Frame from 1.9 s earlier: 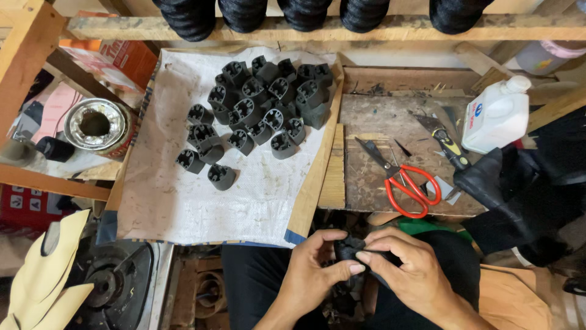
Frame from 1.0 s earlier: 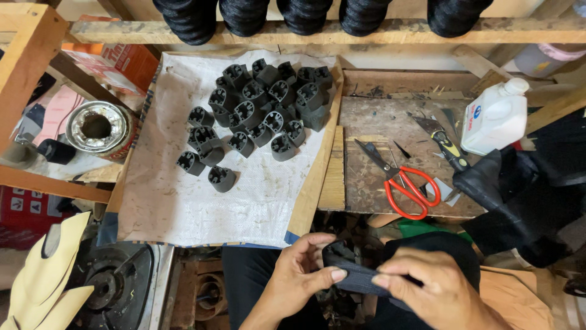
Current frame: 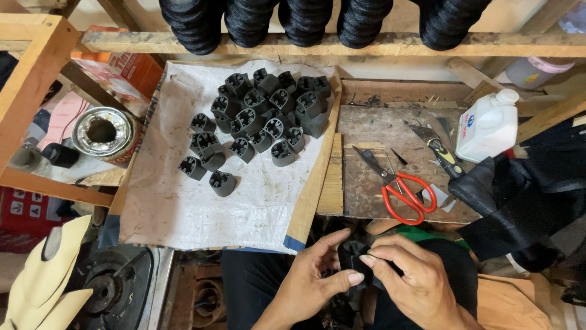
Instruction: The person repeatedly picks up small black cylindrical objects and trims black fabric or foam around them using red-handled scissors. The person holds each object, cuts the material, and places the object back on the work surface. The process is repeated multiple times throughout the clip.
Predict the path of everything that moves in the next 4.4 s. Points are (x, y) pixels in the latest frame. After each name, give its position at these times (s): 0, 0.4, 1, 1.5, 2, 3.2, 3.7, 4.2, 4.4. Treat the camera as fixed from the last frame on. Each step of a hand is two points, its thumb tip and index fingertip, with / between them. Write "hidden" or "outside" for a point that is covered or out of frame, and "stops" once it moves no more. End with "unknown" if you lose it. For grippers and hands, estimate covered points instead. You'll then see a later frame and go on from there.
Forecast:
black fabric-wrapped heel block: (354, 260) (335, 237) (322, 215) (320, 208) (325, 210) (334, 222) stops
red-handled scissors: (391, 181) (391, 181) (392, 181) (386, 241) (374, 283) (367, 276) (362, 268) stops
left hand: (359, 279)/(350, 233) (333, 244)/(331, 222) (310, 215)/(312, 202) (309, 210)/(307, 193) (318, 216)/(311, 192) (332, 230)/(325, 202) (328, 228)/(320, 200) (333, 232)/(324, 201) (334, 231)/(325, 201)
right hand: (369, 260)/(376, 254) (377, 218)/(381, 208) (400, 210)/(411, 192) (389, 280)/(376, 267) (370, 300)/(364, 293) (375, 295)/(365, 291) (373, 289)/(361, 285) stops

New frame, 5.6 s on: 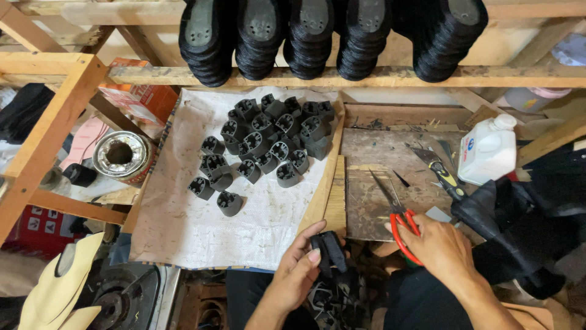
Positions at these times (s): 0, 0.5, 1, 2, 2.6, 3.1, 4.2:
red-handled scissors: (397, 211) (378, 270) (379, 285) (380, 292) (379, 295) (379, 294) (391, 287)
left hand: (317, 252)/(324, 226) (319, 249)/(318, 221) (332, 266)/(321, 227) (344, 272)/(321, 227) (340, 274)/(322, 237) (339, 268)/(326, 239) (339, 276)/(328, 234)
right hand: (394, 227)/(412, 227) (374, 298)/(382, 277) (380, 325)/(390, 281) outside/(391, 287) (379, 325)/(387, 293) (377, 322)/(380, 288) (386, 320)/(395, 285)

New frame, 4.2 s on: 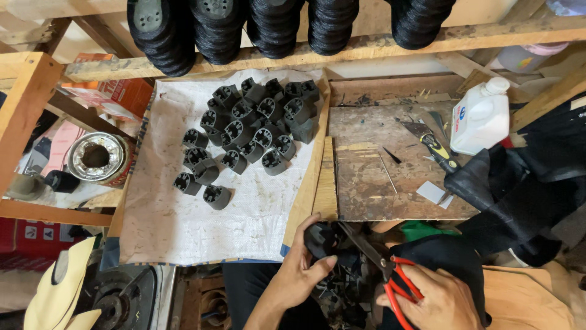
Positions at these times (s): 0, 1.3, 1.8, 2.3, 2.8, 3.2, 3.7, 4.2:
black fabric-wrapped heel block: (321, 239) (330, 250) (355, 289) (358, 283) (358, 275) (359, 279) (366, 281) (363, 275)
red-handled scissors: (386, 268) (395, 179) (390, 174) stops
left hand: (334, 261)/(321, 219) (343, 263)/(335, 233) (362, 316)/(364, 262) (373, 310)/(367, 255) (371, 297)/(362, 258) (370, 301)/(369, 260) (353, 261)/(373, 258) (346, 266)/(356, 237)
right hand: (384, 298)/(392, 264) (395, 196)/(417, 188) (359, 267)/(337, 261) (368, 264)/(345, 250) (373, 284)/(350, 242) (368, 303)/(353, 241) (360, 298)/(363, 260) (358, 293)/(359, 254)

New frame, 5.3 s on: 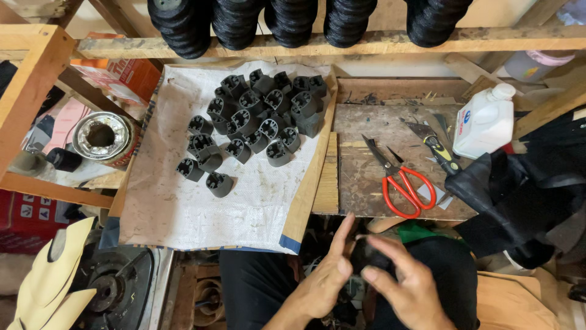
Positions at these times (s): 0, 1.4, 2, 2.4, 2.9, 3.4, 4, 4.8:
black fabric-wrapped heel block: (368, 258) (360, 259) (355, 263) (355, 258) (354, 261) (354, 262) (356, 259) (357, 253)
left hand: (342, 264)/(351, 218) (346, 249)/(360, 238) (364, 286)/(349, 226) (351, 269)/(350, 228) (341, 252)/(356, 233) (340, 250)/(359, 235) (334, 241)/(359, 234) (360, 271)/(354, 225)
right hand: (369, 269)/(371, 234) (368, 273)/(369, 243) (380, 265)/(372, 254) (372, 263)/(370, 256) (371, 258)/(357, 244) (372, 258)/(358, 246) (371, 256)/(358, 241) (375, 251)/(361, 238)

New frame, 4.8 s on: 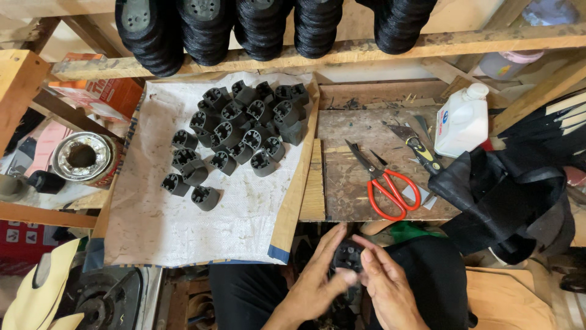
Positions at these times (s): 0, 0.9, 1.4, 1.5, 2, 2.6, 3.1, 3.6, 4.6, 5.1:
black fabric-wrapped heel block: (348, 258) (317, 254) (310, 243) (311, 243) (311, 246) (312, 249) (310, 254) stops
red-handled scissors: (377, 175) (379, 176) (375, 266) (375, 266) (375, 267) (372, 269) (377, 270) (381, 271) (378, 274) (378, 275)
left hand: (351, 276)/(343, 230) (328, 269)/(321, 230) (323, 256)/(312, 221) (324, 257)/(312, 222) (324, 259)/(312, 225) (327, 262)/(317, 228) (325, 267)/(317, 231) (316, 265)/(313, 237) (313, 267)/(315, 241) (302, 256)/(315, 236)
right hand: (366, 255)/(352, 243) (399, 205)/(398, 189) (380, 300)/(380, 275) (382, 297)/(382, 261) (382, 296)/(386, 261) (381, 296)/(387, 266) (387, 295)/(390, 256) (397, 295)/(396, 259) (390, 300)/(393, 261) (390, 308)/(388, 288)

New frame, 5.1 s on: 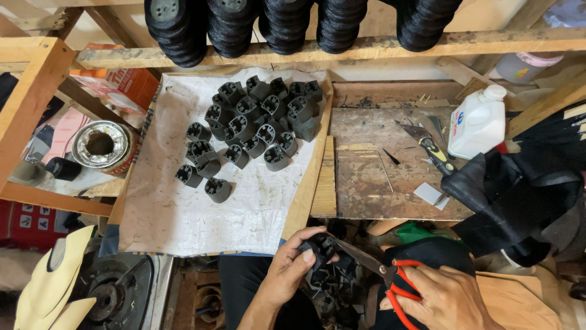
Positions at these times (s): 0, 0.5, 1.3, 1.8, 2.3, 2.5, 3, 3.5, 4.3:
black fabric-wrapped heel block: (318, 250) (319, 250) (331, 252) (328, 247) (322, 249) (324, 246) (327, 245) (332, 247) (332, 244)
red-handled scissors: (387, 272) (387, 272) (392, 263) (389, 273) (389, 278) (390, 279) (386, 282) (383, 283) (383, 277)
left hand: (312, 250)/(325, 231) (309, 248)/(327, 231) (335, 267)/(335, 235) (343, 265)/(330, 222) (345, 263)/(328, 230) (338, 260)/(322, 215) (338, 259)/(320, 223) (349, 258)/(325, 225) (348, 254)/(325, 222)
right hand: (397, 306)/(396, 286) (393, 302)/(396, 265) (391, 291)/(400, 261) (386, 301)/(394, 266) (389, 301)/(395, 270) (392, 302)/(396, 271) (391, 312)/(405, 283) (382, 309)/(390, 290) (380, 306)/(392, 276)

